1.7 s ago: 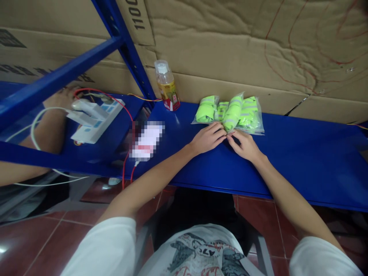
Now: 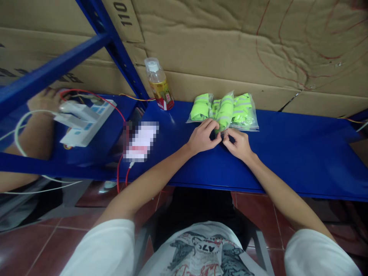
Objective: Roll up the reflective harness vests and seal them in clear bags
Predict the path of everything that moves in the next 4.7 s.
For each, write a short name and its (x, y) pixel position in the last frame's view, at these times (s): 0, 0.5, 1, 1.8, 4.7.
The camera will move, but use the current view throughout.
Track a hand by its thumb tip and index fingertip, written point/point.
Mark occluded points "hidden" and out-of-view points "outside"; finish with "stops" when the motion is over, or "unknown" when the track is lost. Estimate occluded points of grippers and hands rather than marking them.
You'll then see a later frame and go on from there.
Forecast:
neon yellow reflective harness vest: (225, 112) (215, 112) (221, 115) (234, 114) (231, 141)
clear plastic bag: (225, 113) (218, 114) (226, 117) (237, 116) (285, 125)
left hand: (217, 133)/(218, 133) (206, 119)/(198, 124) unknown
right hand: (225, 137)/(226, 142) (232, 126)/(229, 132) (246, 113)/(237, 113) (254, 112)/(243, 113) (233, 133)/(231, 143)

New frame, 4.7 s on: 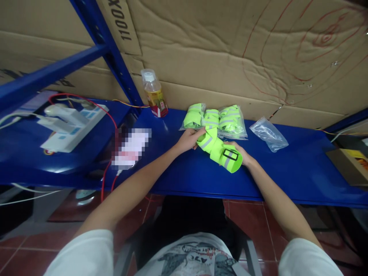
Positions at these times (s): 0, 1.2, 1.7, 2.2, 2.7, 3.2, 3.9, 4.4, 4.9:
neon yellow reflective harness vest: (219, 150) (215, 157) (214, 162) (210, 173) stops
neon yellow reflective harness vest: (194, 116) (195, 115) (202, 112) (217, 119) (196, 114) stops
clear plastic bag: (193, 117) (195, 116) (201, 112) (216, 121) (195, 116) (195, 117) (194, 116) (195, 114) (198, 116)
left hand: (208, 127)/(197, 145) (196, 130)/(197, 118) (190, 112)/(194, 116) (202, 123)/(202, 124) (198, 119)/(201, 120) (205, 124)/(207, 124) (208, 128)/(205, 127) (204, 127)/(203, 128) (197, 128)/(195, 128)
right hand: (223, 141)/(222, 151) (220, 155)/(213, 143) (221, 151)/(220, 150) (232, 134)/(241, 115) (229, 134)/(228, 129) (200, 121)/(206, 124) (204, 124)/(205, 128) (203, 126)/(201, 127) (205, 129)/(207, 130)

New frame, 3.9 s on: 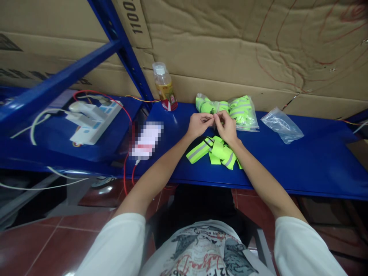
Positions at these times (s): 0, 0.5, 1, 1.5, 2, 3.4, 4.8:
neon yellow reflective harness vest: (205, 106) (205, 104) (207, 106) (203, 111) (216, 103) (211, 122) (208, 144)
clear plastic bag: (205, 107) (206, 106) (208, 108) (204, 112) (217, 104) (301, 105) (300, 111)
left hand: (218, 119)/(215, 119) (215, 119)/(213, 120) (207, 120)/(205, 120) (202, 109)/(198, 104) (200, 103)/(201, 107) (209, 111)/(206, 117) (214, 127)/(211, 132)
right hand: (215, 116)/(215, 119) (213, 118)/(211, 119) (215, 121)/(217, 121) (213, 116)/(211, 113) (235, 102)/(226, 106) (303, 111)/(318, 110) (232, 110)/(228, 110)

